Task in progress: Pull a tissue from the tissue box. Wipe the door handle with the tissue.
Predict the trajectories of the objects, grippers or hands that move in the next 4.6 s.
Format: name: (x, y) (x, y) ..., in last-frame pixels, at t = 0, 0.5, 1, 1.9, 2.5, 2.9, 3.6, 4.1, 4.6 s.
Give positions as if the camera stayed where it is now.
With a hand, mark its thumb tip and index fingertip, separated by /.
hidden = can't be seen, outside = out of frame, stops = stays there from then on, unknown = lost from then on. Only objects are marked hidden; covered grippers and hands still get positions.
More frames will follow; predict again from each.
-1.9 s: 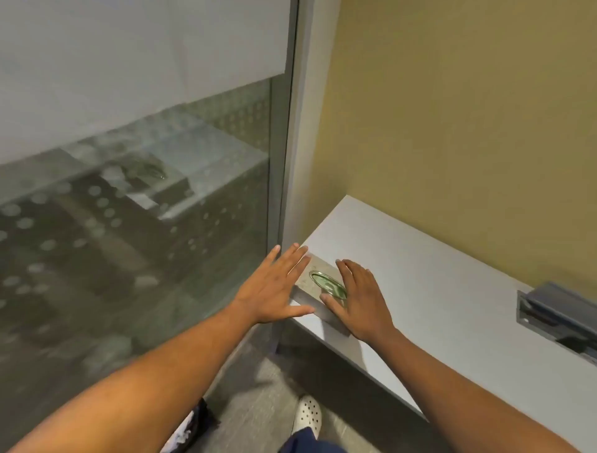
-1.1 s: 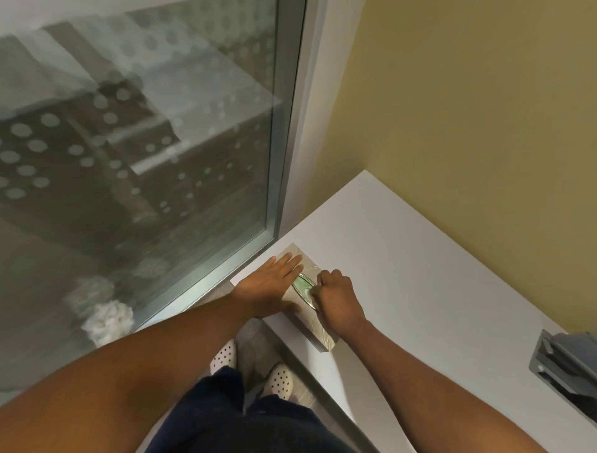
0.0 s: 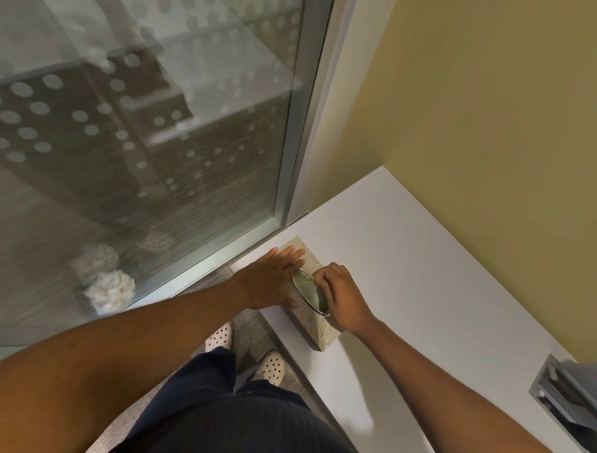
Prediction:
white paper tissue: hidden (324, 273) (279, 283) outside hidden hidden hidden hidden hidden
left hand: (297, 302)/(300, 259) (326, 272)/(316, 271) (264, 265)/(266, 271) outside unknown
right hand: (322, 276)/(320, 289) (339, 264)/(335, 271) (280, 258)/(273, 257) outside unknown

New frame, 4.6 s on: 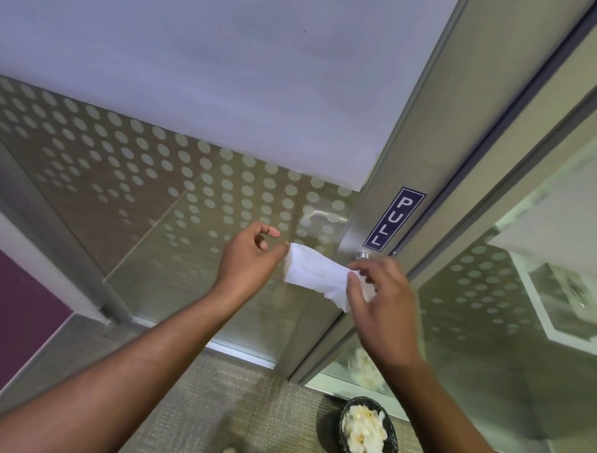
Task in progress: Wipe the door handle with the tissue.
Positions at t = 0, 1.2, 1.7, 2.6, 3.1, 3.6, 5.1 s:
white paper tissue: (322, 276) (359, 279) (351, 274) (345, 285) (347, 288) (343, 296) (319, 301)
left hand: (280, 239)/(275, 232) (335, 199)/(337, 146) stops
right hand: (347, 277)/(342, 268) (305, 279)/(301, 267) (313, 283)/(307, 268) (352, 286)/(343, 278) (361, 275)/(355, 271) (364, 281)/(360, 274) (324, 292)/(317, 276)

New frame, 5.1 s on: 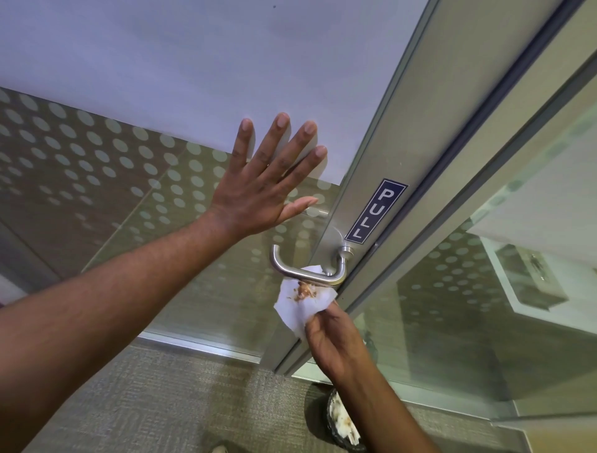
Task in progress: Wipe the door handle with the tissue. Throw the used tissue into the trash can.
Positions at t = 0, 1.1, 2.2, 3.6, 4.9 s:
white paper tissue: (303, 299) (285, 289) (418, 342) (587, 394) (472, 412)
left hand: (314, 193)/(312, 140) (315, 193)/(314, 139) (428, 320)/(414, 320) (558, 382)/(567, 368) (462, 414)/(465, 397)
right hand: (307, 290)/(300, 273) (289, 279)/(276, 266) (433, 339)/(404, 309) outside (476, 417)/(474, 406)

